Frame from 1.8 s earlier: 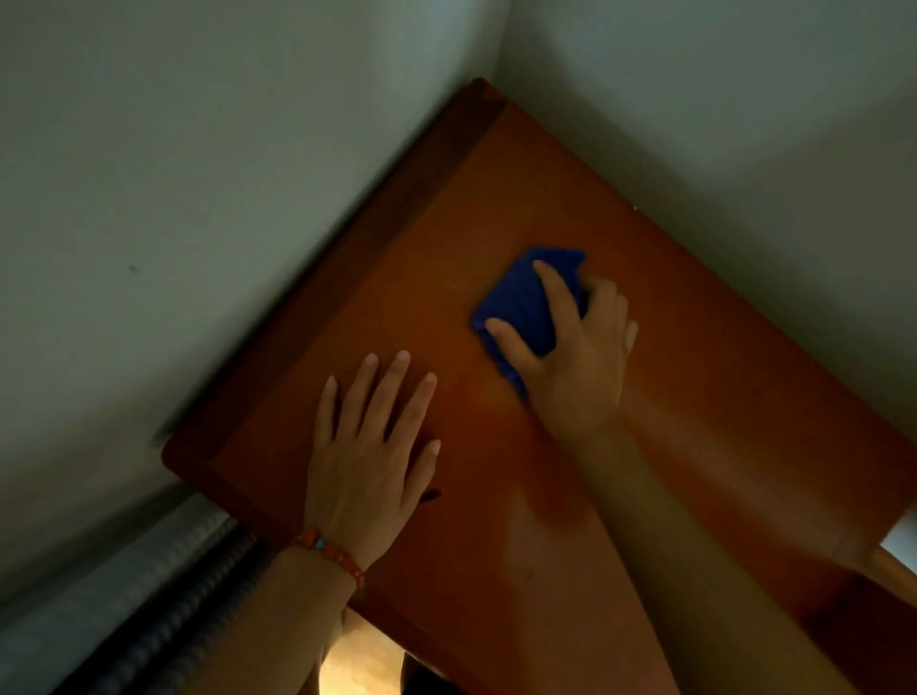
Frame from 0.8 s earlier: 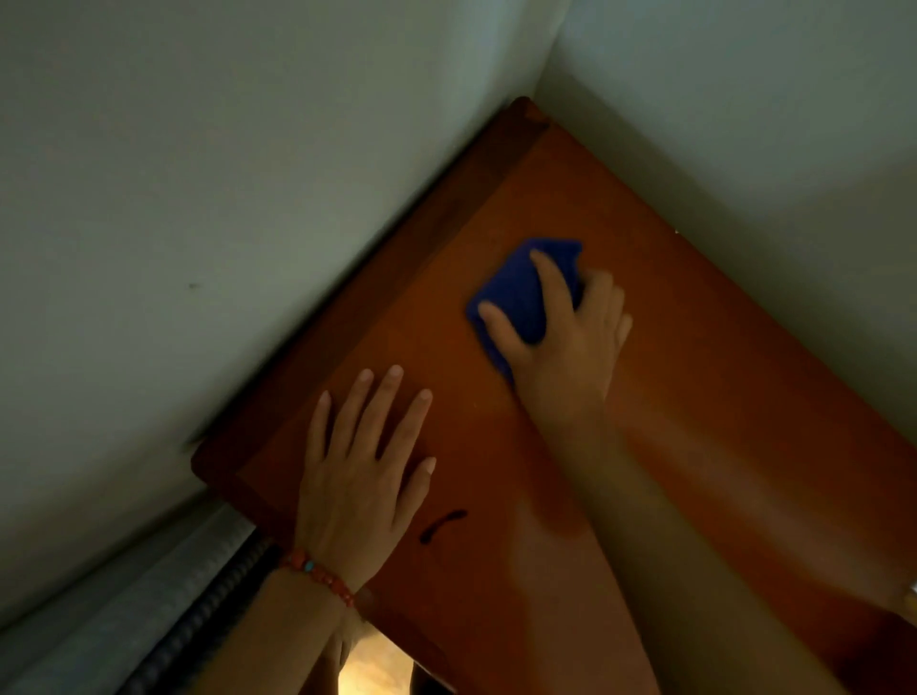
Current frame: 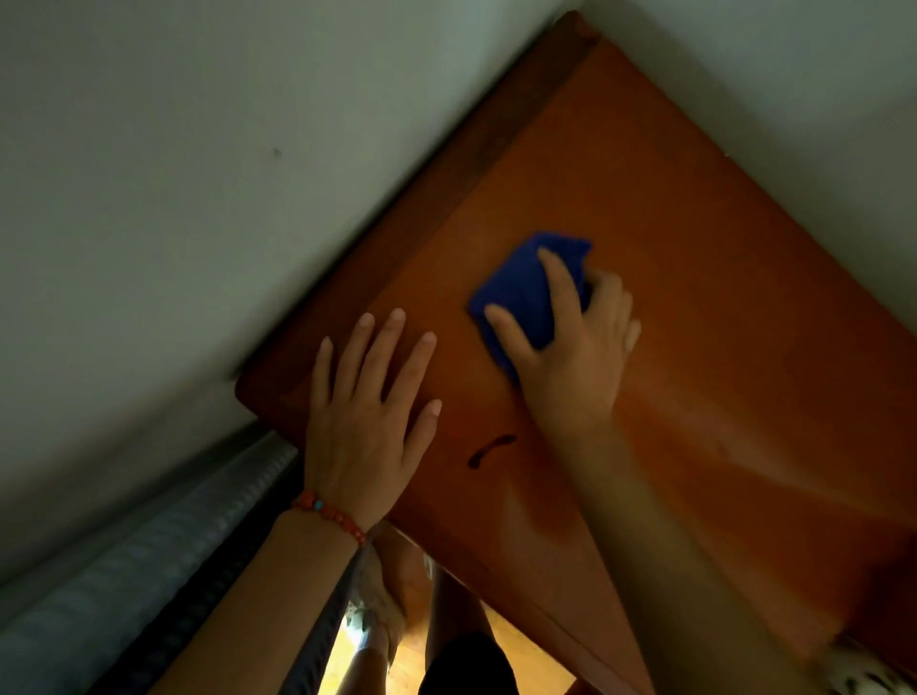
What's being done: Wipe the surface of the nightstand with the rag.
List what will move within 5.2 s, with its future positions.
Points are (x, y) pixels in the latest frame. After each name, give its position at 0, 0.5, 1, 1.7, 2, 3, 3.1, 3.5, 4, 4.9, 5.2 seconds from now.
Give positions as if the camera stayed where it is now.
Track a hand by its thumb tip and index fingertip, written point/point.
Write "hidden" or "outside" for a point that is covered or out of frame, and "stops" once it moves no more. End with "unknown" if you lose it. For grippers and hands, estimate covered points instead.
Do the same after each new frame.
blue rag: (527, 294) (488, 373) (455, 368) (393, 406) (348, 419) (419, 241) (423, 228) (452, 191) (501, 151) (552, 230) (549, 312)
left hand: (434, 390)/(422, 326) (401, 439)/(394, 372) (389, 448)/(369, 386) (357, 473)/(304, 425) (304, 497)/(257, 453) (382, 457)/(330, 405) (402, 440)/(355, 384) (436, 398)/(395, 341) (472, 351)/(439, 295) (465, 400)/(434, 337) (461, 458)/(420, 406)
right hand: (492, 302)/(547, 249) (450, 381)/(505, 323) (421, 383)/(469, 319) (352, 428)/(388, 354) (313, 449)/(344, 370) (371, 258)/(417, 186) (380, 241)/(432, 173) (411, 208)/(455, 138) (475, 156)/(506, 88) (523, 251)/(559, 173) (526, 326)/(547, 242)

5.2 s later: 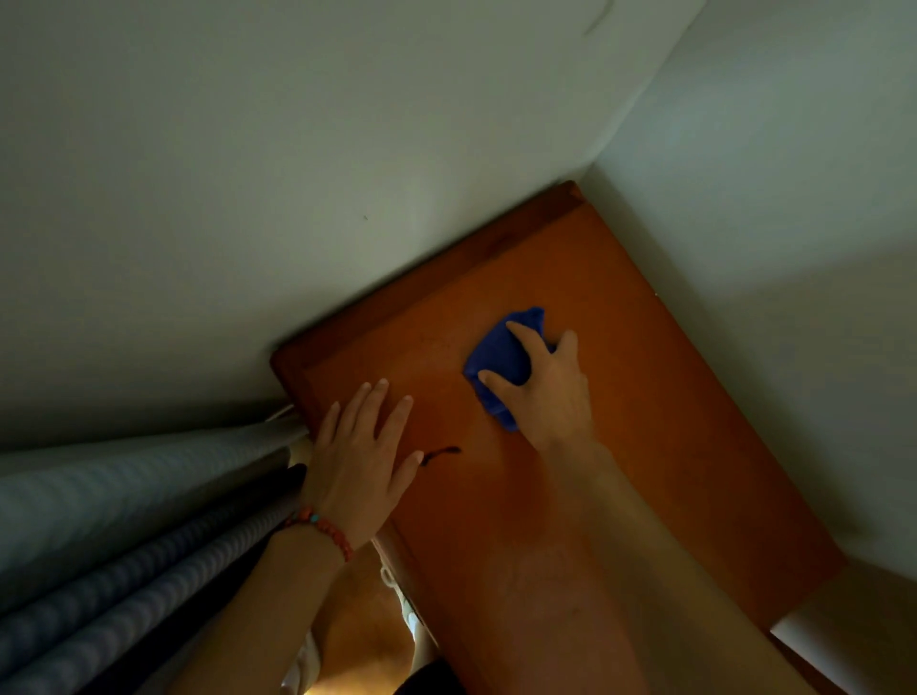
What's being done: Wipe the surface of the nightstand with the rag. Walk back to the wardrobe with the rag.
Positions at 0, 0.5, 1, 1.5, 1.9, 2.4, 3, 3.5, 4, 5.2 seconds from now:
blue rag: (503, 360) (511, 471) outside outside outside hidden hidden hidden hidden hidden
left hand: (413, 452)/(395, 405) (397, 569)/(364, 510) outside unknown
right hand: (484, 364)/(514, 314) (493, 500)/(505, 413) outside outside outside unknown

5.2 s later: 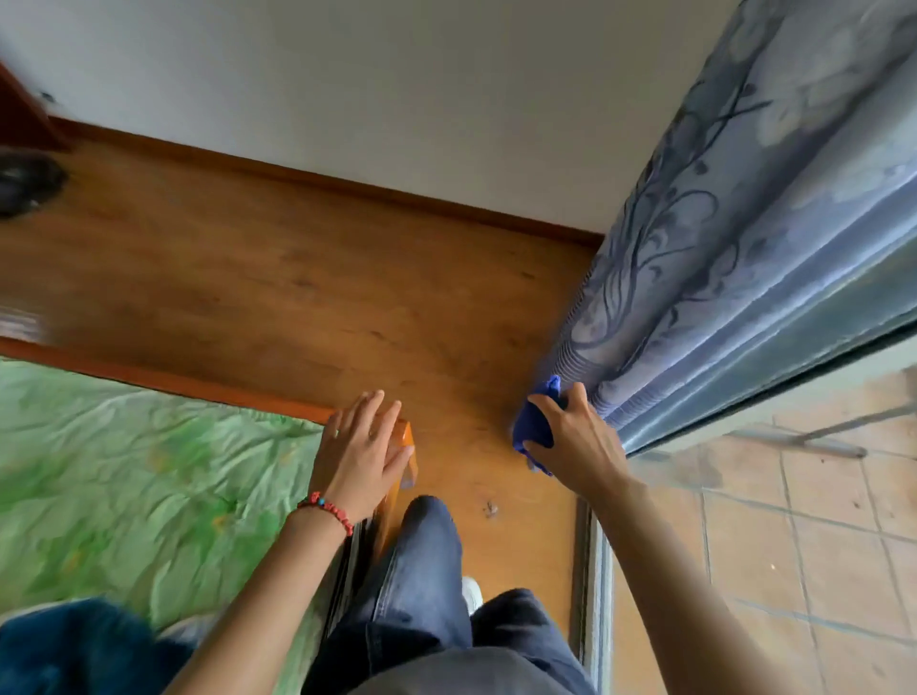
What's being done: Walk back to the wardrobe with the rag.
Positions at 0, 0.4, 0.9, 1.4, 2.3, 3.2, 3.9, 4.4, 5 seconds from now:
blue rag: (536, 424) (510, 274) (468, 183) (394, 130) (91, 85) outside outside outside outside
left hand: (407, 443)/(392, 418) (404, 302)/(389, 295) (380, 225)/(359, 224) (334, 180)/(310, 197) (13, 128)/(15, 171) outside outside outside outside
right hand: (526, 440)/(533, 394) (500, 283)/(507, 253) (459, 191)/(458, 167) (393, 138)/(376, 121) (94, 92)/(69, 80) outside outside outside outside

